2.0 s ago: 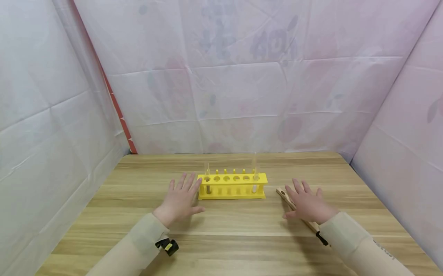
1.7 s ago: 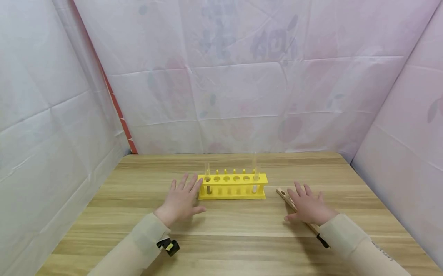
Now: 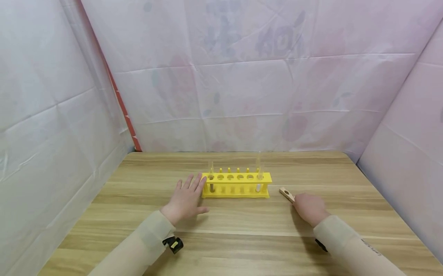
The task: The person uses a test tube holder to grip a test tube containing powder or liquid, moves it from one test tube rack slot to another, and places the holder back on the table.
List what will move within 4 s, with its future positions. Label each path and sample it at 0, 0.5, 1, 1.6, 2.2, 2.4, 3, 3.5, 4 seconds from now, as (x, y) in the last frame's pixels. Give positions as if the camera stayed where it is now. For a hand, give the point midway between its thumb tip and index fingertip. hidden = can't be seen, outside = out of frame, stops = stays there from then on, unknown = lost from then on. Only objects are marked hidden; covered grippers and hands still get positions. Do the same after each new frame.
wooden test tube holder: (290, 196) (292, 194) (293, 190) (292, 185) (293, 182) (292, 180) (293, 176) (292, 173) (291, 170)
right hand: (308, 210) (309, 207) (309, 204) (309, 196) (310, 193) (310, 192) (311, 187) (310, 184) (310, 183)

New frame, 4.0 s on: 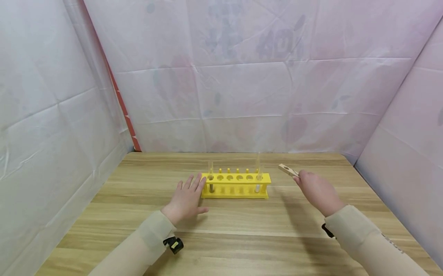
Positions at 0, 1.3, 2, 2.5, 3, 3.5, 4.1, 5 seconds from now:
wooden test tube holder: (290, 171) (287, 167) (284, 166) (282, 165) (280, 164) (278, 163) (274, 164) (271, 163)
right hand: (308, 184) (304, 179) (302, 179) (299, 178) (297, 178) (296, 176) (292, 176) (288, 176)

